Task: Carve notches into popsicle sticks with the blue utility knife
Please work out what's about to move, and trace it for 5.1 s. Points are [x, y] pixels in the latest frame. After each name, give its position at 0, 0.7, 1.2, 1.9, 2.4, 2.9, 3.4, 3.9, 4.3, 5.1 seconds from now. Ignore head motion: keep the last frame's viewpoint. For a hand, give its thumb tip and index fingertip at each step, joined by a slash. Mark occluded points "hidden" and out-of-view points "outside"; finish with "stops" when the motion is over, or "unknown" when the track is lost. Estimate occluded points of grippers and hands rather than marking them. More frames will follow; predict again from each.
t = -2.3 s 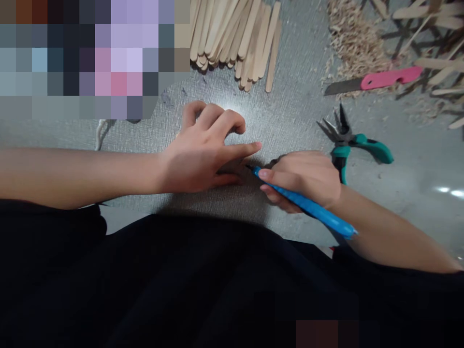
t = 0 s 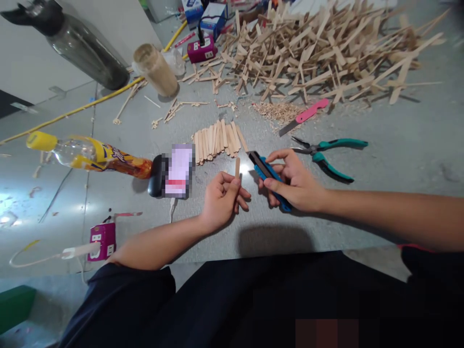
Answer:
blue utility knife: [270, 181] [266, 195] [266, 198] [267, 198] [270, 200] [276, 202] [274, 196] stops
left hand: [245, 175]/[233, 184] [241, 173]/[229, 181] [245, 176]/[231, 184] [245, 176]/[233, 183] [246, 183]/[240, 185] [247, 185]/[240, 187] [249, 180]/[238, 185] stops
right hand: [262, 181]/[265, 164] [247, 182]/[244, 183] [246, 189]/[241, 185] [245, 190]/[243, 187] [248, 190]/[247, 189] [251, 189]/[254, 191] [249, 187]/[250, 189] [249, 187]/[250, 187] [249, 187]/[248, 187] [248, 182]/[249, 183]

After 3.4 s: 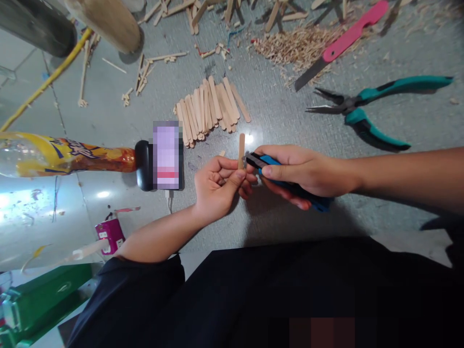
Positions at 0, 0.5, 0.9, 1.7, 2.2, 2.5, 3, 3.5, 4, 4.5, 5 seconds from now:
left hand: [251, 167]/[239, 171] [250, 165]/[237, 170] [250, 164]/[238, 169] [252, 162]/[240, 169] [250, 161]/[238, 168] [251, 163]/[240, 170] [251, 161]/[240, 167] [251, 160]/[240, 168] [260, 173]/[243, 174] [251, 160]/[239, 168] [258, 167]/[241, 173]

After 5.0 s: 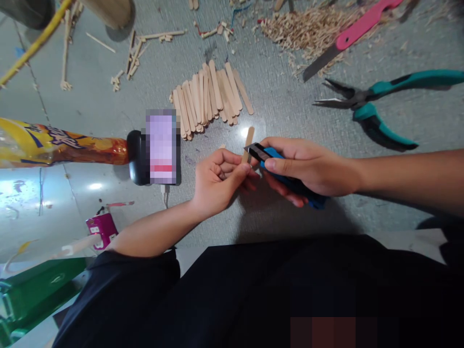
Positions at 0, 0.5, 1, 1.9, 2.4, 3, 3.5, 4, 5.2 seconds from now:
blue utility knife: [286, 176] [287, 178] [288, 181] [290, 185] [289, 179] stops
left hand: [262, 163]/[242, 168] [254, 155]/[240, 163] [255, 163]/[243, 166] [256, 161]/[238, 168] [260, 163]/[246, 168] [256, 157]/[247, 167] [256, 159]/[244, 169] [253, 155]/[242, 167] [253, 155]/[243, 148]
right hand: [254, 164]/[257, 168] [253, 167]/[254, 168] [255, 169]/[257, 171] [252, 172]/[264, 175] [256, 169]/[259, 172] [258, 168]/[258, 173] [255, 170]/[255, 171] stops

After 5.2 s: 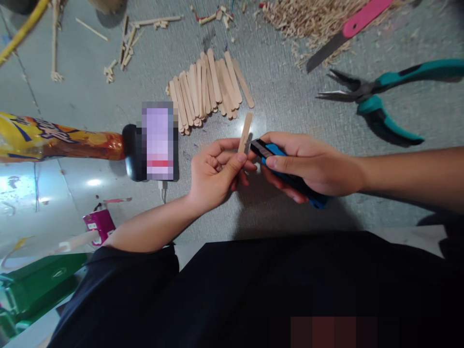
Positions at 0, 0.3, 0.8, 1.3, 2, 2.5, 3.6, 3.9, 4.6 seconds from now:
blue utility knife: [289, 173] [287, 174] [287, 175] [288, 181] [287, 179] [288, 178] [290, 187] [287, 181] [295, 175]
wooden popsicle stick: [243, 142] [242, 144] [242, 144] [243, 149] [240, 149] [242, 148] [246, 154] [243, 149] [245, 149]
left hand: [253, 150]/[242, 143] [253, 149]/[242, 158] [254, 152]/[241, 160] [252, 160]/[247, 166] [251, 156]/[241, 165] [253, 154]/[242, 165] [254, 167]/[250, 169] [254, 157]/[245, 166] [249, 154]/[241, 167]
right hand: [253, 163]/[256, 165] [253, 162]/[256, 165] [254, 165]/[255, 167] [256, 167]/[266, 173] [252, 167]/[259, 171] [253, 167]/[258, 169] [254, 173]/[266, 178] [249, 168]/[261, 171] [255, 169]/[250, 165]

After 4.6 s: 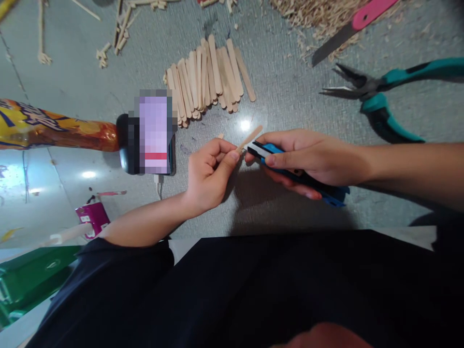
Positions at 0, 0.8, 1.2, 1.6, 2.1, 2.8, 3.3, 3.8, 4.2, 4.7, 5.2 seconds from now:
left hand: [248, 149]/[239, 163] [248, 146]/[238, 159] [249, 149]/[239, 160] [250, 161]/[247, 166] [254, 152]/[241, 162] [252, 148]/[240, 159] [252, 156]/[243, 161] [254, 159]/[242, 164] [255, 156]/[241, 163] [249, 152]/[243, 162] [252, 151]/[242, 161]
right hand: [254, 165]/[249, 161] [256, 162]/[249, 156] [255, 163]/[252, 159] [256, 168]/[257, 164] [255, 162]/[253, 159] [254, 162]/[248, 156] [250, 163]/[259, 161] [249, 163]/[261, 165] [247, 164]/[256, 164] [255, 161]/[254, 160] [256, 162]/[251, 160]

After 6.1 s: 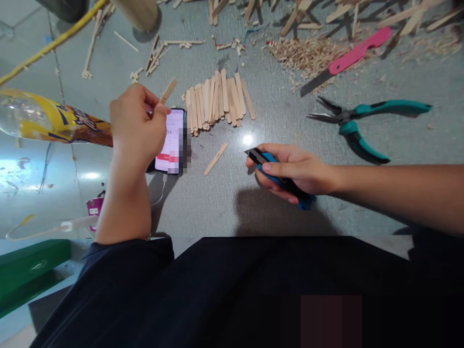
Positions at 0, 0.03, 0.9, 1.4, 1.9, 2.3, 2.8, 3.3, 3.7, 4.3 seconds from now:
blue utility knife: [281, 178] [281, 178] [283, 173] [302, 146] [262, 104] [174, 85] [169, 93] [213, 92] [264, 147] [267, 159]
wooden popsicle stick: [162, 101] [164, 103] [253, 149] [270, 127] [154, 86] [149, 109] [148, 110] [186, 120] [242, 163] [243, 172]
smartphone: [171, 142] [171, 142] [171, 142] [171, 142] [168, 142] [165, 143] [163, 144] [145, 150] stops
left hand: [167, 111]/[156, 114] [167, 111]/[156, 114] [269, 152]/[244, 161] [285, 131]/[260, 141] [158, 94]/[164, 113] [147, 116]/[146, 122] [147, 118]/[145, 122] [190, 136]/[184, 142] [249, 170]/[242, 169] [248, 180]/[243, 177]
right hand: [256, 170]/[249, 166] [256, 170]/[250, 166] [263, 157]/[264, 142] [279, 125]/[295, 110] [237, 150]/[239, 95] [190, 135]/[171, 84] [184, 134]/[164, 89] [197, 131]/[195, 100] [242, 162]/[246, 146] [252, 165]/[249, 160]

